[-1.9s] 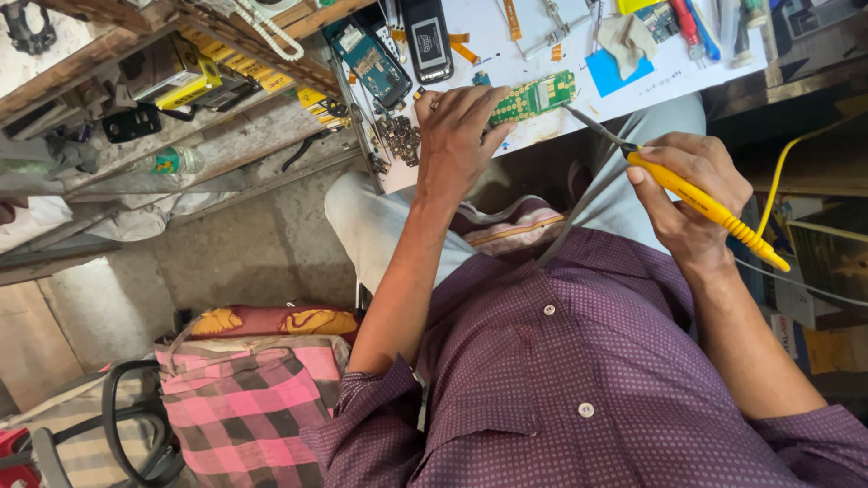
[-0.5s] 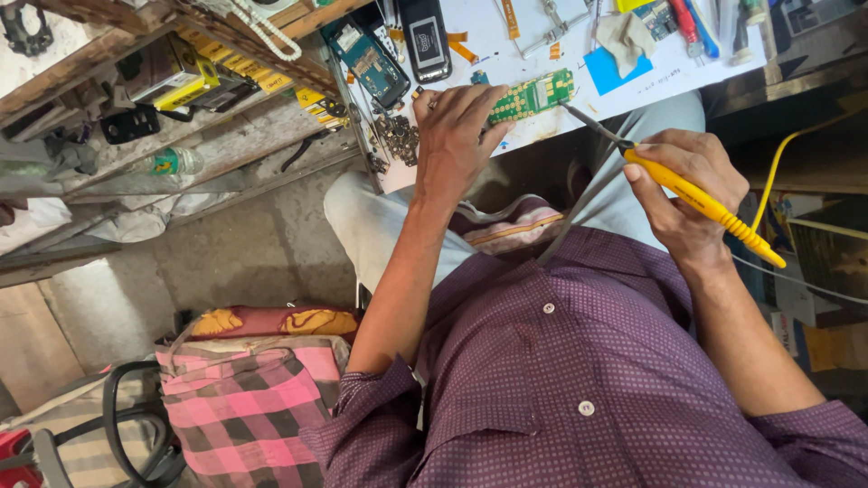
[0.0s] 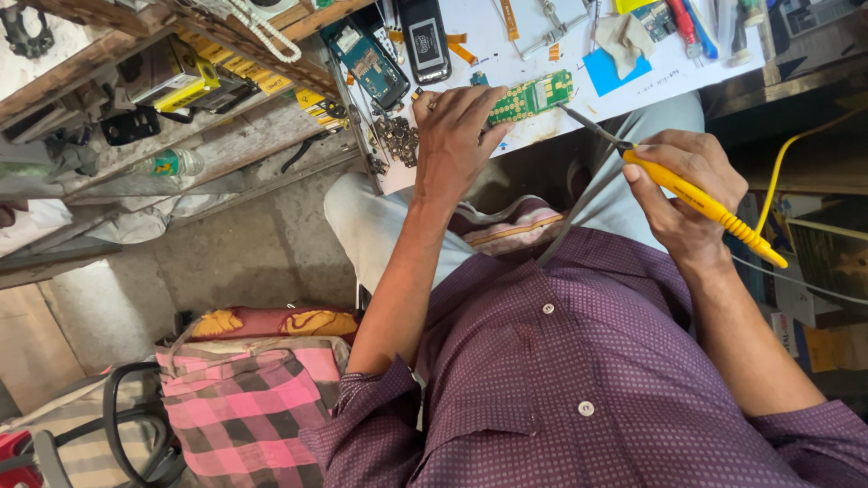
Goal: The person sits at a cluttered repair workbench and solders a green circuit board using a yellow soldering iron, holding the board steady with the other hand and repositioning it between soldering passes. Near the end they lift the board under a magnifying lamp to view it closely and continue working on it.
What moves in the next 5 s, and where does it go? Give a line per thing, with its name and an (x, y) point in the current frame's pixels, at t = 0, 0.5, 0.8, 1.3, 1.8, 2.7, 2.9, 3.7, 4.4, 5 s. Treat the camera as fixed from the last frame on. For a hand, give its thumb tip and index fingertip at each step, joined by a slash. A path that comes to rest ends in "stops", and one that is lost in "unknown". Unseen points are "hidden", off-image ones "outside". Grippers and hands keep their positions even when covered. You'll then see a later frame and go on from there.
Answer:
yellow soldering iron: (673, 182) (672, 183) (672, 182) (670, 181) (670, 182) (669, 181) (667, 182) (667, 180) (772, 160) (771, 160)
right hand: (625, 161)/(641, 153) (625, 162)/(641, 153) (624, 162)/(640, 154) (623, 162)/(639, 153) (622, 162)/(638, 150) (621, 162)/(637, 154) (620, 161)/(636, 150) (618, 161)/(633, 148) (751, 149)/(764, 141) (749, 145)/(759, 140)

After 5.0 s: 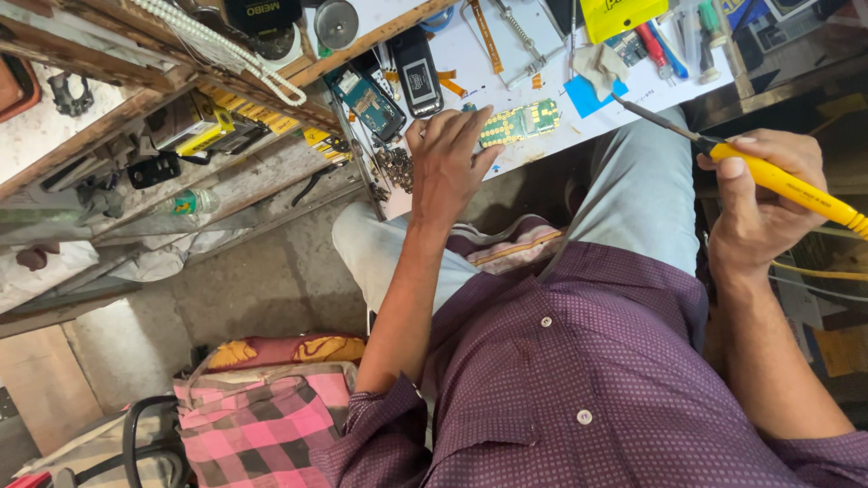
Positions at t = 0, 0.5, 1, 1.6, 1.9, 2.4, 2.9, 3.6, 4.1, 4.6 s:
yellow soldering iron: (753, 168) (748, 167) (736, 163) (738, 164) (736, 165) (753, 166) (772, 167) (754, 169) (721, 166) (642, 137)
green circuit board with gold pads: (518, 123) (518, 119) (518, 119) (518, 119) (518, 119) (518, 119) (512, 116) (484, 125) stops
small component with orange flex cable: hidden (469, 152) (468, 148) (467, 150) (469, 147) (544, 148) (565, 116) (501, 137) (501, 144) (506, 139)
left hand: (501, 152)/(486, 110) (464, 128)/(450, 98) (475, 166)/(464, 163) (481, 159)/(470, 157) (476, 159)/(469, 157) (537, 165)/(531, 158) (555, 130)/(551, 124) (505, 145)/(497, 139) (506, 164)/(496, 160) (521, 159)/(510, 156)
right hand: (729, 155)/(739, 150) (731, 161)/(741, 152) (720, 157)/(729, 150) (720, 159)/(729, 151) (718, 155)/(728, 153) (735, 155)/(747, 148) (757, 161)/(772, 152) (739, 161)/(752, 155) (685, 169)/(722, 142) (609, 161)/(617, 149)

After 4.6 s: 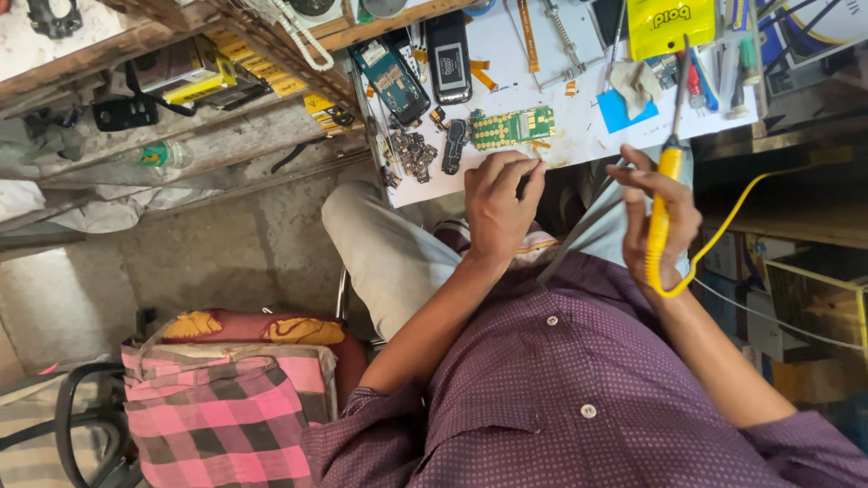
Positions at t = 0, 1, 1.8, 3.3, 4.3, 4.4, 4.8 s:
yellow soldering iron: (669, 168) (667, 148) (641, 146) (654, 120) (638, 119) stops
green circuit board with gold pads: (513, 127) (513, 127) (523, 132) (512, 121) (538, 129) stops
small component with orange flex cable: (536, 148) (593, 162) (578, 165) (579, 156) (564, 157) stops
left hand: (545, 170)/(536, 165) (542, 159)/(530, 139) (524, 149)/(533, 107) (513, 128)/(500, 98) (536, 143)/(538, 116) (540, 146)/(540, 117) (553, 154)/(549, 121)
right hand: (631, 186)/(643, 175) (606, 165)/(640, 153) (592, 166)/(617, 154) (599, 153)/(633, 123) (581, 151)/(615, 120) (578, 152)/(612, 122) (575, 153)/(607, 126)

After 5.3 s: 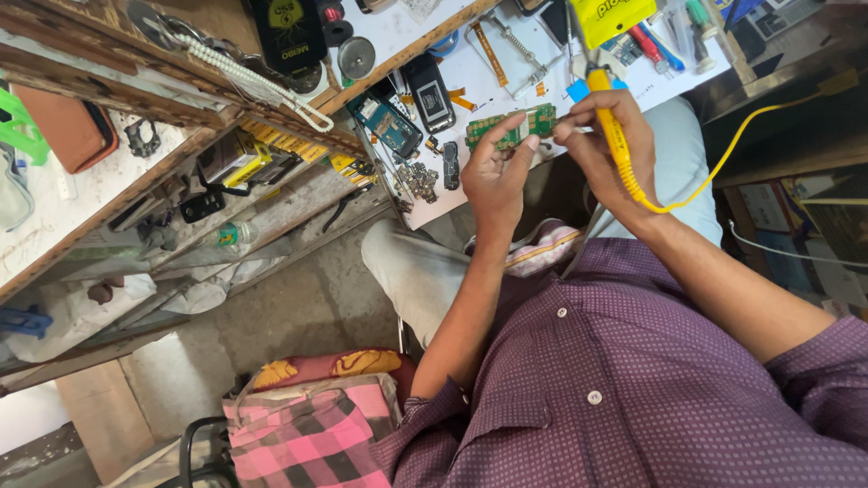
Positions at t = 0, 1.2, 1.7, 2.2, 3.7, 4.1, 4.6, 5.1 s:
yellow soldering iron: (602, 96) (586, 113) (585, 117) (587, 118) (594, 115) stops
small component with orange flex cable: (549, 140) (536, 154) (538, 156) (540, 156) (543, 159) stops
right hand: (563, 131)/(582, 108) (551, 139)/(565, 117) (552, 145)/(562, 122) (549, 147)/(562, 124) (552, 147)/(571, 122) stops

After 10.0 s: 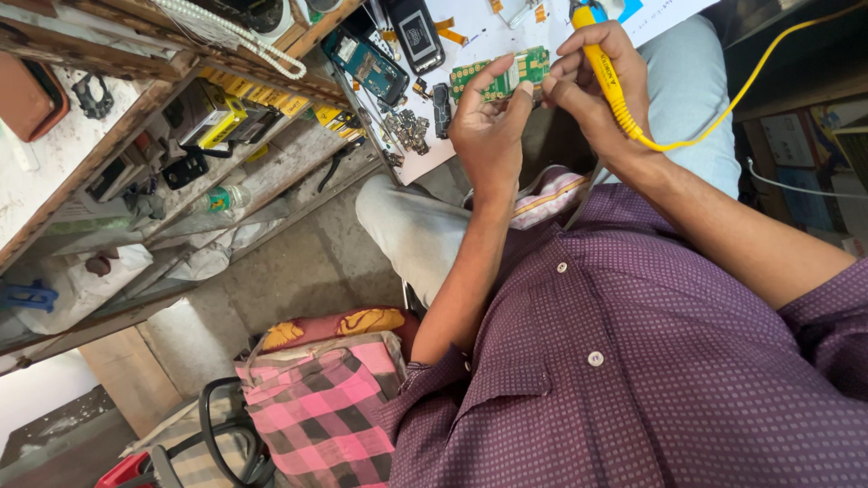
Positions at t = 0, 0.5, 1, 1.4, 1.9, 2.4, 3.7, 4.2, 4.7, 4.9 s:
yellow soldering iron: (591, 42) (611, 27) (629, 9) (628, 10) (628, 10) (630, 9) (633, 11) (729, 48) outside outside
green circuit board with gold pads: (499, 76) (514, 56) (525, 32) (526, 34) (525, 35) (527, 32) (529, 36) outside outside outside
small component with orange flex cable: (538, 98) (553, 83) (564, 59) (562, 62) (563, 63) (565, 61) (566, 65) (572, 25) outside hidden
left hand: (527, 87)/(508, 59) (540, 70)/(523, 39) (554, 46)/(536, 10) (555, 44)/(536, 7) (556, 44)/(537, 7) (557, 43)/(541, 9) (556, 48)/(539, 10) (565, 10)/outside outside outside
right hand: (550, 80)/(567, 50) (568, 67)/(588, 37) (587, 48)/(605, 7) (583, 48)/(604, 9) (585, 47)/(604, 9) (585, 44)/(606, 8) (585, 45)/(606, 17) (677, 78)/(687, 64) outside outside

